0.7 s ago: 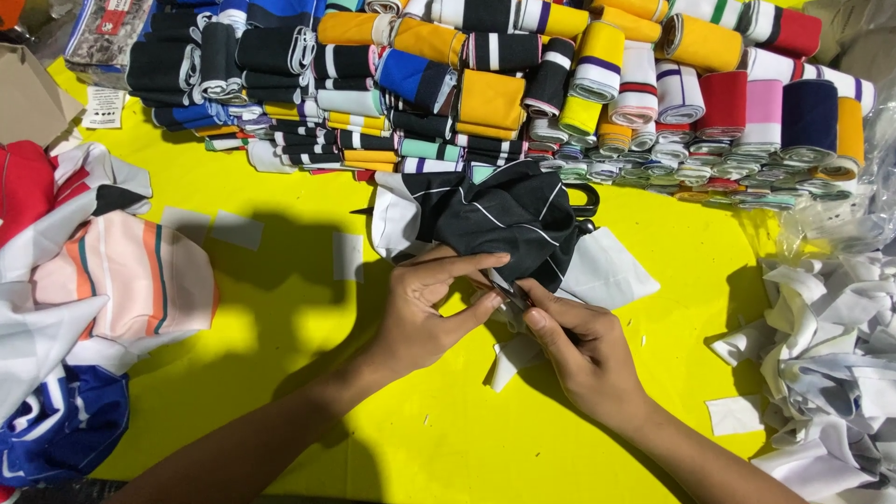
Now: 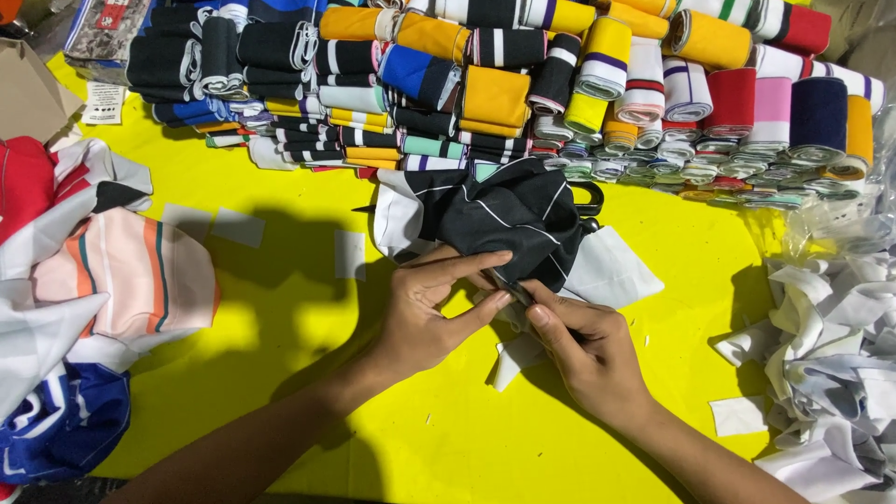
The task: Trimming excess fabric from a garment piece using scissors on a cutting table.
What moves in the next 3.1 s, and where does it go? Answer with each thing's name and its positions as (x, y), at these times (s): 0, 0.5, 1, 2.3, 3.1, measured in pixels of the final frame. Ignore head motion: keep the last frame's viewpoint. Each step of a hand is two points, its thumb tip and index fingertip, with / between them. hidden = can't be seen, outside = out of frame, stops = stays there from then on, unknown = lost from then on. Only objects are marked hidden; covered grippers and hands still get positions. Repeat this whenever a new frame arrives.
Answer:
right hand: (531, 312)/(512, 292) (531, 314)/(506, 300) (529, 313)/(510, 299) (529, 310)/(513, 317) (527, 313)/(511, 301)

